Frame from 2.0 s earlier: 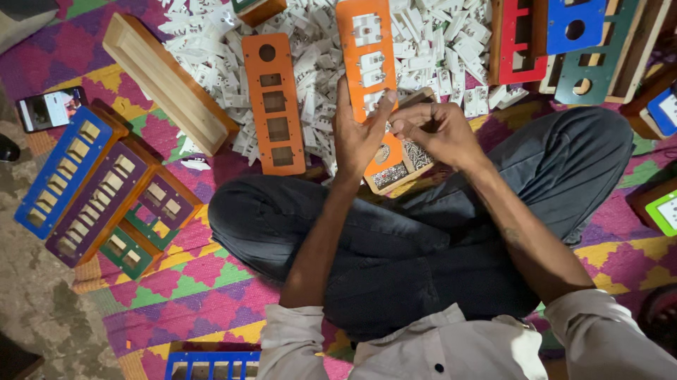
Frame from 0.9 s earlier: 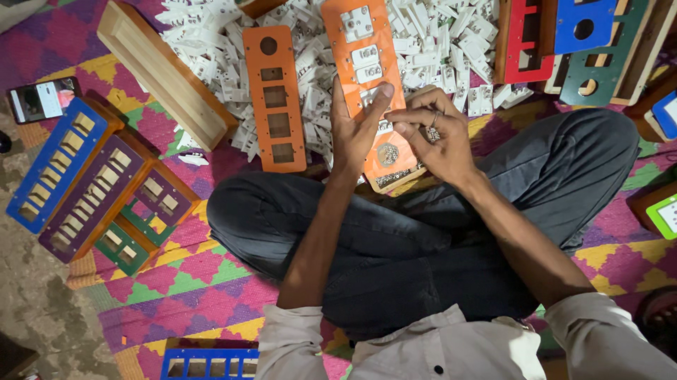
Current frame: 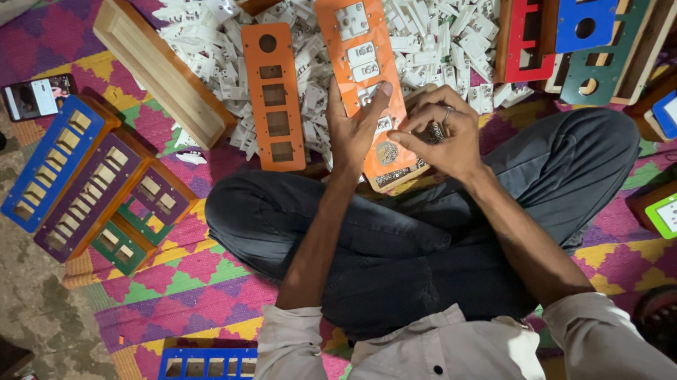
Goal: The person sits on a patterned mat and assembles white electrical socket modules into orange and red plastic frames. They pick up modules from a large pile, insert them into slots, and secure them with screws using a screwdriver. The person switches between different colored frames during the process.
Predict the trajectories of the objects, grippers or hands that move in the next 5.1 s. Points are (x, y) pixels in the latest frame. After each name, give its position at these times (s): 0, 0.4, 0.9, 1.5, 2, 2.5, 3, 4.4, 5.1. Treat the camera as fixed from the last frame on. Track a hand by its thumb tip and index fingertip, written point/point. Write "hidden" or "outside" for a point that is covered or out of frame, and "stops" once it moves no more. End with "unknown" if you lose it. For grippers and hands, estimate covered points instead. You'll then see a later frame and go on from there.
orange faceplate with white socket modules: (368, 82) (368, 84) (368, 82) (363, 78) (365, 85) (378, 89) (379, 94) (369, 84) (372, 81)
left hand: (384, 89)/(367, 68) (383, 89)/(366, 67) (382, 87)/(364, 66) (377, 82)/(360, 62) (382, 90)/(367, 74) (396, 92)/(377, 75) (396, 96)/(380, 77) (382, 84)/(369, 70) (388, 85)/(373, 65)
right hand: (393, 136)/(403, 126) (395, 128)/(398, 117) (393, 128)/(413, 129) (391, 138)/(394, 107) (387, 135)/(408, 137) (438, 109)/(427, 93) (429, 112)/(427, 112) (408, 118)/(401, 130) (426, 152)/(430, 140)

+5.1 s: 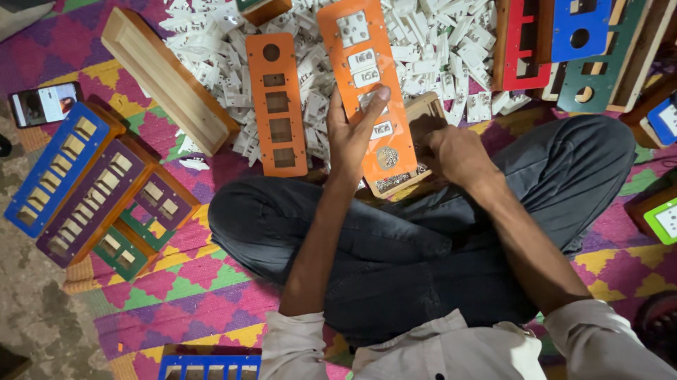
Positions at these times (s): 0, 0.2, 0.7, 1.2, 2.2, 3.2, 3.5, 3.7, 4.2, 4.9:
left hand: (383, 93)/(368, 74) (384, 94)/(372, 75) (390, 99)/(379, 84) (380, 92)/(365, 70) (396, 100)/(371, 84) (381, 94)/(364, 76) (378, 92)/(361, 75) (381, 92)/(364, 72) (385, 95)/(357, 67) (399, 116)/(365, 80)
right hand: (422, 157)/(426, 146) (420, 151)/(431, 142) (405, 137)/(391, 133) (407, 166)/(405, 157) (401, 132)/(397, 128) (392, 136)/(400, 129) (392, 136)/(406, 130) (395, 139)/(401, 128) (432, 159)/(430, 137) (429, 137)/(426, 131)

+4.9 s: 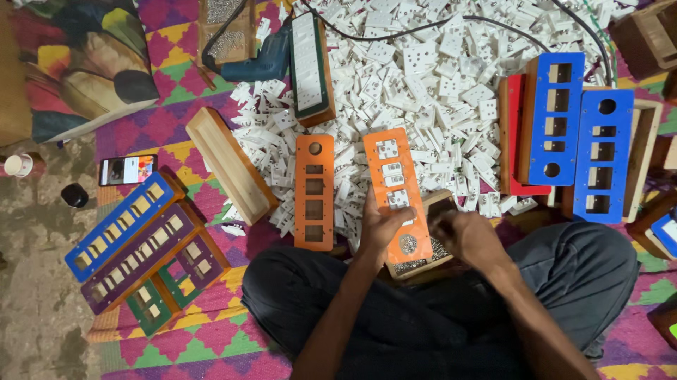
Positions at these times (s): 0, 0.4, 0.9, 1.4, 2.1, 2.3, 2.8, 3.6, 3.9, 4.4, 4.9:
orange faceplate with white socket modules: (397, 194) (412, 198) (405, 194) (384, 187) (408, 201) (404, 200) (407, 197) (371, 189) (368, 190) (407, 197) (406, 196)
left hand: (412, 212)/(387, 181) (427, 220)/(411, 181) (418, 213)/(400, 177) (394, 198)/(369, 173) (423, 213)/(401, 188) (412, 211)/(383, 185) (415, 209)/(389, 179) (382, 193)/(361, 171) (379, 190)/(358, 169) (422, 207)/(407, 185) (415, 206)/(400, 181)
right hand: (437, 232)/(436, 227) (435, 212)/(424, 206) (440, 212)/(445, 227) (405, 258)/(399, 247) (428, 215)/(422, 205) (424, 206)/(419, 199) (420, 210)/(420, 199) (413, 257)/(412, 256) (405, 267)/(405, 256) (425, 206)/(419, 199) (423, 207)/(417, 200)

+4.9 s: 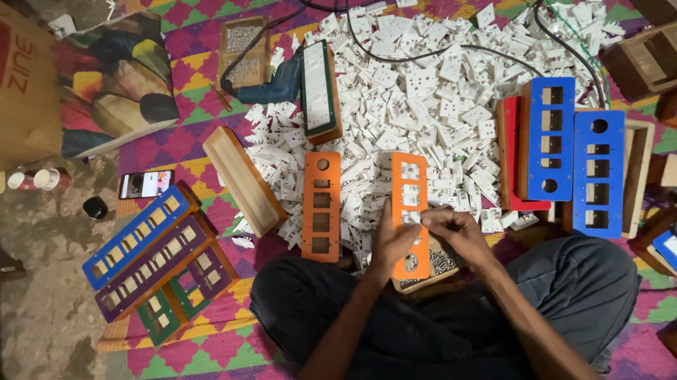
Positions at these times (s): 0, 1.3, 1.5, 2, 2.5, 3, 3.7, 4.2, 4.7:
orange faceplate with white socket modules: (410, 214) (406, 211) (403, 210) (401, 210) (423, 219) (425, 223) (427, 223) (415, 225) (402, 215)
left hand: (418, 224)/(404, 200) (409, 225)/(394, 193) (409, 224)/(400, 195) (409, 212)/(401, 198) (432, 232)/(426, 206) (434, 234)/(431, 204) (437, 239)/(433, 207) (427, 235)/(423, 202) (413, 217)/(402, 192)
right hand: (426, 226)/(421, 219) (421, 230)/(426, 223) (423, 234)/(428, 229) (440, 258)/(441, 249) (457, 207)/(455, 210) (449, 216)/(445, 208) (449, 211)/(438, 215) (440, 216)/(431, 217) (411, 263)/(404, 253)

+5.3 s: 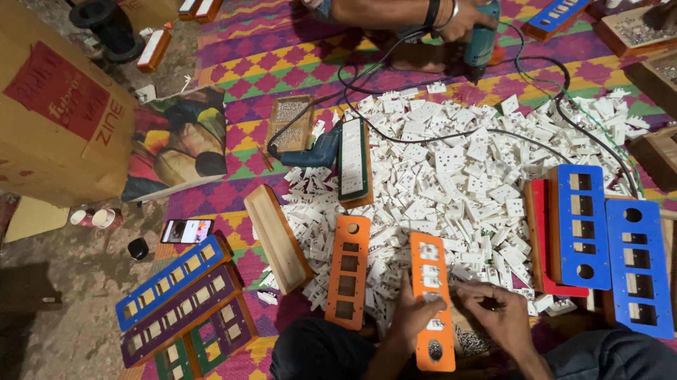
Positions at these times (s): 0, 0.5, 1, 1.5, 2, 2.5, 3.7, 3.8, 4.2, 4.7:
orange faceplate with white socket modules: (432, 300) (439, 304) (443, 311) (442, 309) (443, 307) (442, 309) (437, 305) stops
left hand: (444, 302)/(416, 267) (451, 311)/(437, 273) (454, 317)/(436, 277) (455, 316)/(438, 279) (454, 314)/(433, 273) (454, 312)/(443, 277) (450, 310)/(446, 291) (446, 309)/(434, 279) (440, 304)/(422, 264) (446, 305)/(431, 271)
right hand: (465, 297)/(462, 285) (459, 296)/(453, 290) (458, 296)/(459, 286) (459, 298)/(458, 288) (460, 298)/(460, 287) (458, 299)/(457, 284) (452, 302)/(454, 293) (453, 303)/(454, 291) (471, 316)/(466, 307) (476, 335)/(464, 323)

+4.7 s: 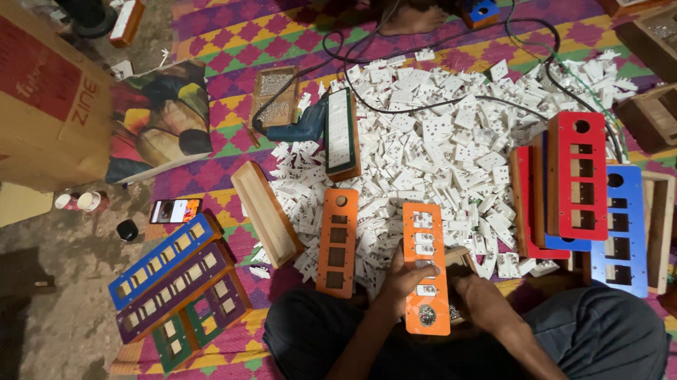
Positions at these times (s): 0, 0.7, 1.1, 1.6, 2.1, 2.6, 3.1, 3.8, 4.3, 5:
orange faceplate with white socket modules: (425, 267) (440, 273) (442, 272) (442, 275) (444, 272) (445, 271) (421, 256) (413, 257) (420, 258) (437, 267)
left hand: (438, 268)/(423, 237) (450, 281)/(446, 245) (452, 283)/(443, 241) (450, 281)/(445, 257) (454, 282)/(452, 247) (454, 285)/(453, 253) (434, 260)/(428, 240) (425, 261)/(412, 234) (429, 257)/(418, 233) (446, 279)/(443, 237)
right hand: (468, 297)/(456, 286) (466, 254)/(456, 242) (467, 252)/(454, 250) (464, 260)/(459, 242) (479, 242)/(462, 244) (471, 243)/(457, 240) (446, 290)/(441, 283) (431, 307)/(428, 300) (428, 291)/(421, 280) (460, 250)/(457, 244)

